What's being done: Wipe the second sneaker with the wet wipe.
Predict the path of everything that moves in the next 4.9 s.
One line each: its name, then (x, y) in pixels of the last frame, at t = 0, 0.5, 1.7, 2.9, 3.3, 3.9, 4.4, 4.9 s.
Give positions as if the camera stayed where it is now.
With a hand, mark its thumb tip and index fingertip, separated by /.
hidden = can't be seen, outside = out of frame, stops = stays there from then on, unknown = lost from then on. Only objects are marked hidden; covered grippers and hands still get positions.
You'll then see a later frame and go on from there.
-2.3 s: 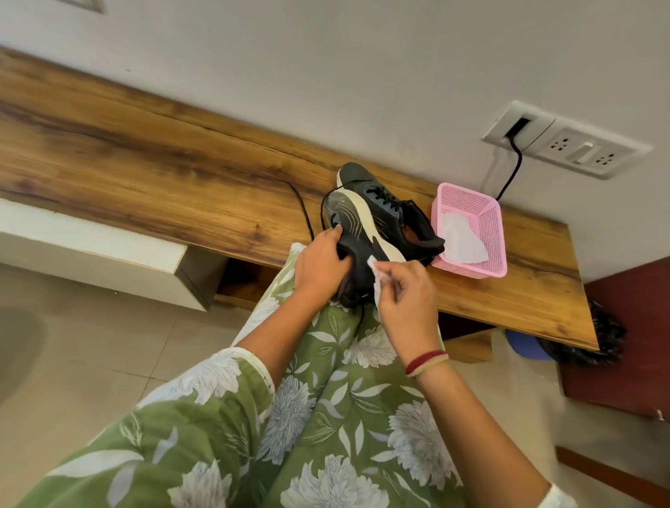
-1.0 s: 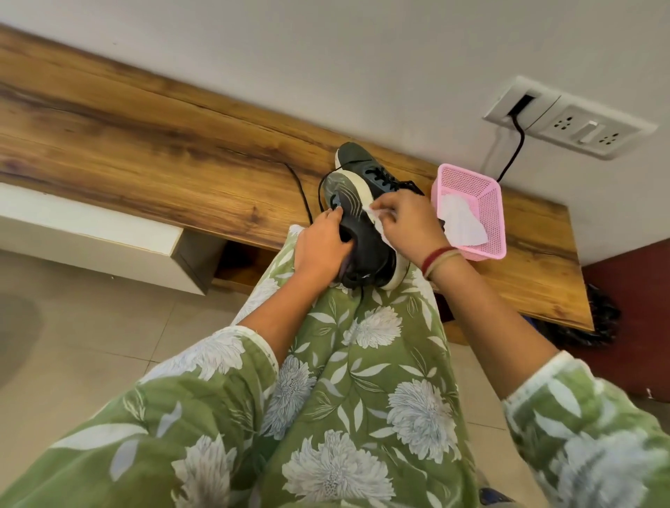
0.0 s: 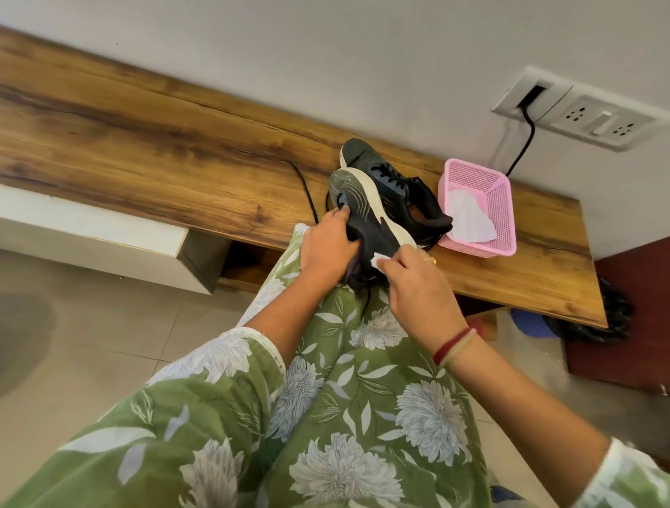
black and grey sneaker with white sole: (367, 226) (369, 228) (367, 231) (369, 223) (362, 188) (333, 219) (335, 226) (334, 212)
white wet wipe: (379, 262) (394, 278) (386, 232) (380, 282) (429, 271) (426, 278) (419, 279) (411, 260)
left hand: (353, 231)/(346, 199) (354, 230)/(347, 197) (352, 231)/(345, 199) (352, 227)/(350, 186) (349, 174)/(378, 147) (328, 200)/(366, 217) (352, 193)/(379, 200) (360, 215)/(350, 188)
right hand: (398, 283)/(383, 273) (408, 274)/(400, 256) (386, 212)/(376, 211) (382, 260)/(370, 254) (433, 245)/(434, 236) (429, 251)/(425, 246) (419, 255)/(417, 250) (415, 238)/(413, 235)

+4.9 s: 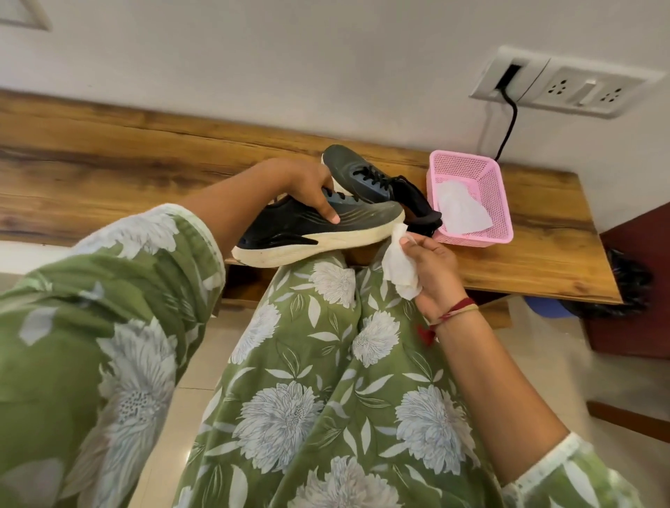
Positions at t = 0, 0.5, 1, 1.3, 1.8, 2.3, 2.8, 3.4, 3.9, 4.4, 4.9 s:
black and grey sneaker with white sole: (316, 224) (318, 236) (325, 242) (324, 240) (327, 244) (327, 246) (325, 244) (329, 245) (322, 244) (326, 240) (325, 233)
white wet wipe: (400, 264) (396, 251) (403, 259) (384, 250) (407, 260) (386, 265) (355, 262) (352, 248) (382, 242) (393, 252) (294, 263)
left hand: (341, 225)/(331, 197) (356, 228)/(337, 223) (356, 225)/(342, 210) (362, 221)/(336, 220) (361, 220)/(336, 227) (363, 237)/(340, 208) (359, 224)/(333, 213) (364, 218)/(336, 222) (365, 219)/(342, 224) (352, 219)/(340, 214) (351, 221)/(328, 209)
right hand: (401, 241)/(397, 238) (402, 229)/(399, 227) (409, 238)/(409, 233) (391, 246)/(385, 242) (417, 241)/(415, 234) (393, 248)/(388, 241) (362, 241)/(354, 232) (361, 250)/(356, 243) (385, 246)/(380, 237) (398, 242)/(393, 238) (302, 260)/(294, 253)

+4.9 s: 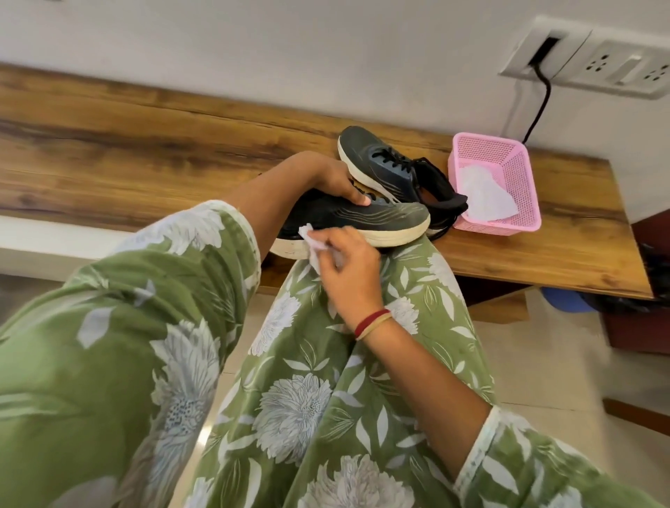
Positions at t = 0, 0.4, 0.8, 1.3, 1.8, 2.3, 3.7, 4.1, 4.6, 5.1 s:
white wet wipe: (313, 245) (295, 260) (429, 245) (403, 251) (445, 252) (419, 224) (403, 224) (381, 232) (421, 225) (412, 222)
left hand: (371, 203)/(347, 192) (376, 210)/(358, 201) (365, 208)/(363, 201) (383, 245)/(360, 209) (386, 244)/(362, 209) (384, 246)/(359, 213) (385, 246)/(366, 214) stops
right hand: (322, 242)/(314, 235) (304, 268)/(293, 259) (449, 223)/(443, 218) (414, 234)/(401, 224) (436, 232)/(438, 222) (403, 228)/(423, 201) (410, 218)/(404, 220) (385, 234)/(380, 233) (428, 223)/(422, 221) (424, 217)/(418, 216)

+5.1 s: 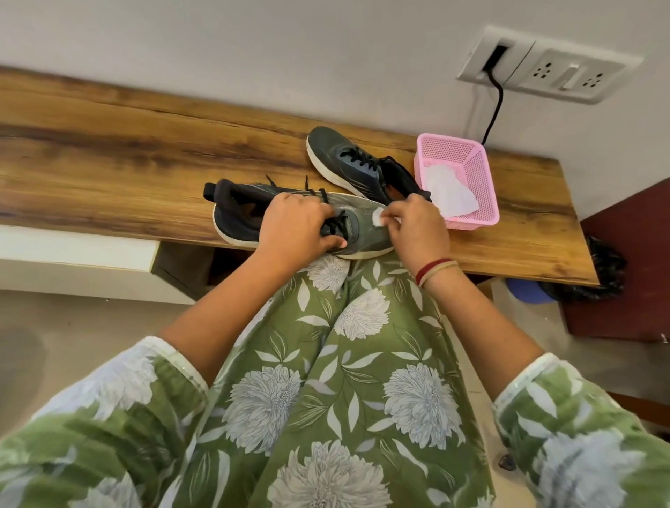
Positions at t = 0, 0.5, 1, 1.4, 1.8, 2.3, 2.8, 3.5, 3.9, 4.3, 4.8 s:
black and grey sneaker with white sole: (306, 220) (307, 220) (308, 220) (308, 219) (311, 216) (320, 207) (324, 211) (330, 211) (322, 213) stops
white wet wipe: (378, 217) (375, 219) (360, 226) (378, 209) (401, 239) (393, 245) (393, 254) (375, 231) (364, 233) (365, 236) (360, 240)
left hand: (351, 239)/(336, 206) (352, 236)/(336, 207) (350, 237)/(337, 208) (352, 236)/(338, 205) (343, 228)/(332, 203) (345, 217)/(340, 207) (354, 201)/(337, 203) (366, 218)/(342, 212) (364, 206)/(341, 213) (363, 204)/(342, 219) (351, 192)/(335, 216)
right hand: (388, 212)/(383, 211) (380, 213)/(374, 216) (365, 222)/(364, 227) (386, 199)/(382, 200) (397, 205)/(394, 207) (403, 216)/(400, 217) (404, 226)/(402, 226) (379, 224)/(375, 223) (371, 227)/(367, 226) (368, 231)/(366, 231) (347, 234)/(350, 237)

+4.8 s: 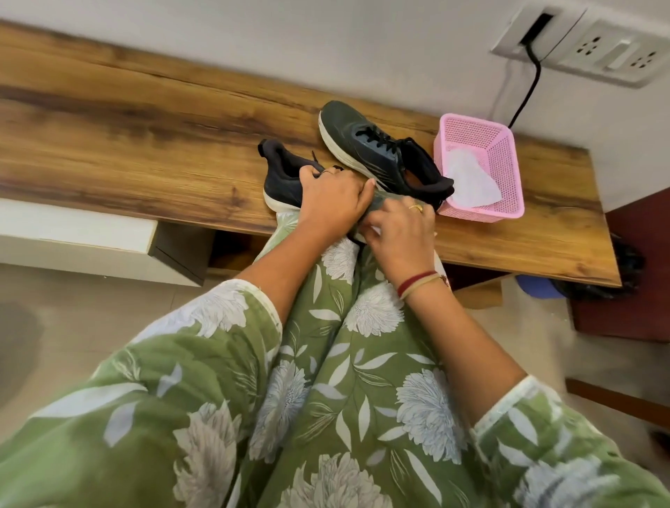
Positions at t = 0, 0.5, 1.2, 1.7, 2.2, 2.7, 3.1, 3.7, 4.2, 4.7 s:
white wet wipe: (375, 230) (378, 227) (383, 222) (371, 230) (379, 219) (411, 215) (409, 215) (390, 228) (396, 223) (393, 223)
right hand: (361, 224)/(364, 227) (372, 226)/(375, 234) (379, 227)/(376, 229) (361, 229)/(372, 212) (374, 221)/(394, 210) (415, 218)/(414, 213) (414, 220)/(411, 219) (403, 235)/(397, 233) (402, 235)/(399, 235) (397, 232)/(393, 232)

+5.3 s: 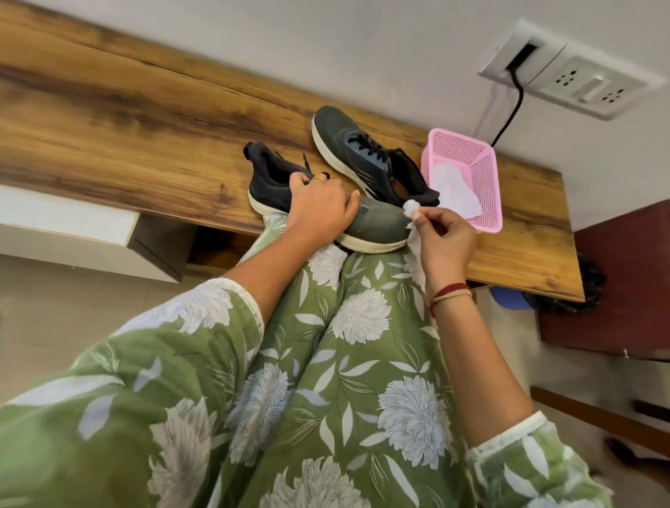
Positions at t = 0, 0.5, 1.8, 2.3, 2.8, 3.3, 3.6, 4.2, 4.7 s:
black and grey sneaker with white sole: (326, 205) (324, 204) (356, 220) (358, 219) (360, 220) (359, 220) (360, 220) (361, 224) (358, 213)
white wet wipe: (412, 230) (363, 226) (397, 279) (397, 285) (379, 233) (377, 227) (388, 273) (362, 275) (340, 257)
left hand: (354, 186)/(336, 209) (354, 189)/(335, 209) (353, 210)/(352, 214) (373, 222)/(363, 222) (377, 228)/(368, 222) (365, 225)/(352, 229) (366, 221)/(355, 228) (371, 222)/(353, 231) (359, 228)/(349, 229)
right hand: (416, 212)/(416, 207) (362, 228)/(365, 209) (397, 256)/(389, 251) (397, 259)/(389, 251) (382, 235)/(388, 228) (388, 230)/(389, 218) (373, 262)/(379, 248) (375, 274)/(363, 274) (355, 252)/(345, 255)

